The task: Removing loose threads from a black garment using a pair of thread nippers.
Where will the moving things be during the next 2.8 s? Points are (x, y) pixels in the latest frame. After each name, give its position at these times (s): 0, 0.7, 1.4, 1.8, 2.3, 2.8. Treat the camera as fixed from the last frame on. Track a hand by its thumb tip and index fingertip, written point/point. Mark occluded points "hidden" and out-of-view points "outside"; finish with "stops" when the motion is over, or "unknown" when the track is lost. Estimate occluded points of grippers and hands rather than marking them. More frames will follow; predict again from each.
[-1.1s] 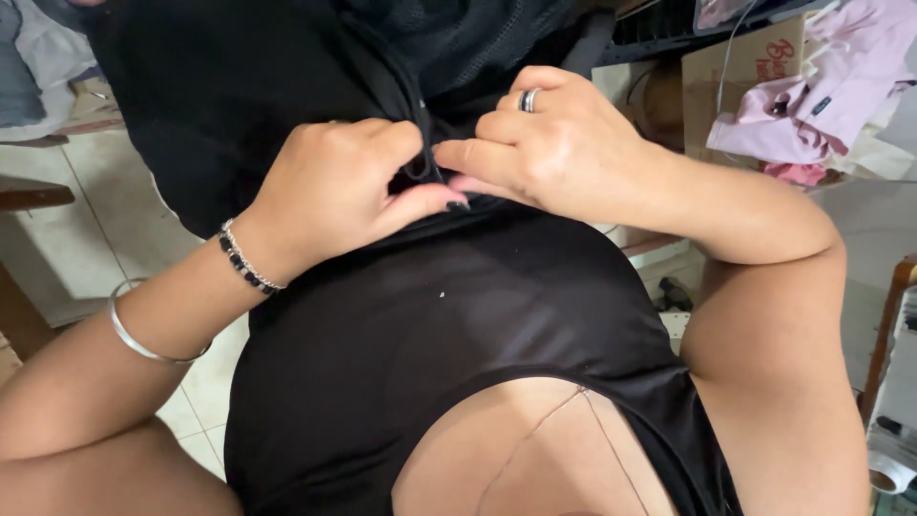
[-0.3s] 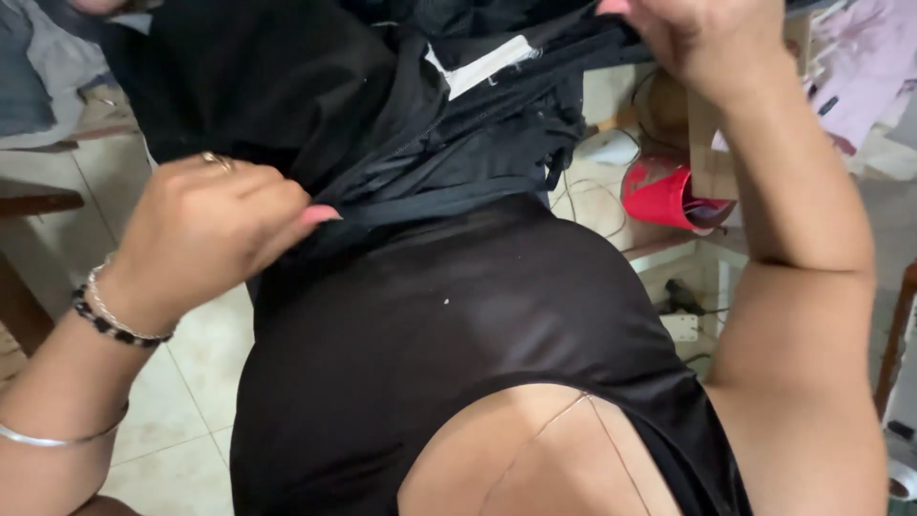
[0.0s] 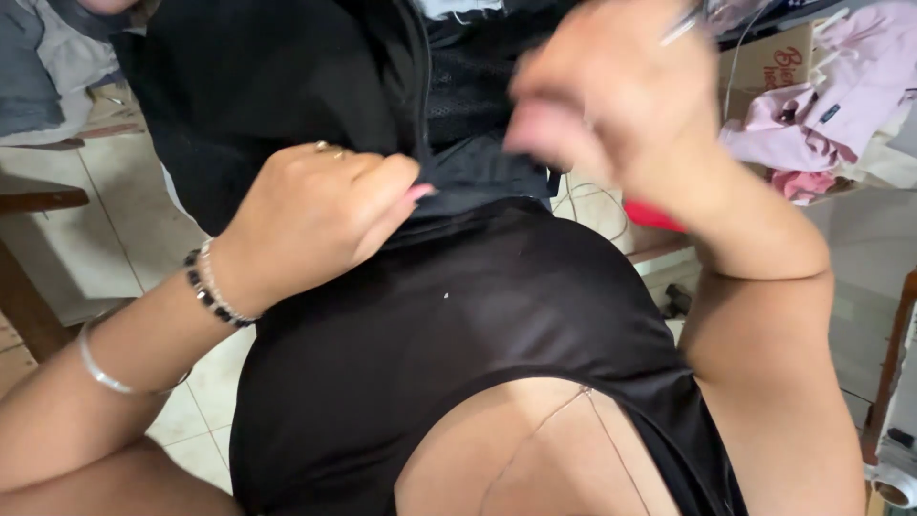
black garment with white label: (365, 100) (377, 109) (399, 99) (397, 87) (385, 82) (397, 110)
left hand: (423, 191)/(382, 196) (291, 155)/(233, 179) (434, 102)/(357, 67) (409, 117)/(374, 119) (448, 118)/(416, 124) (459, 209)/(415, 212)
right hand: (486, 208)/(495, 131) (609, 34)/(638, 30) (495, 206)/(481, 177) (451, 132)/(436, 85) (489, 97)/(482, 79) (463, 253)/(520, 205)

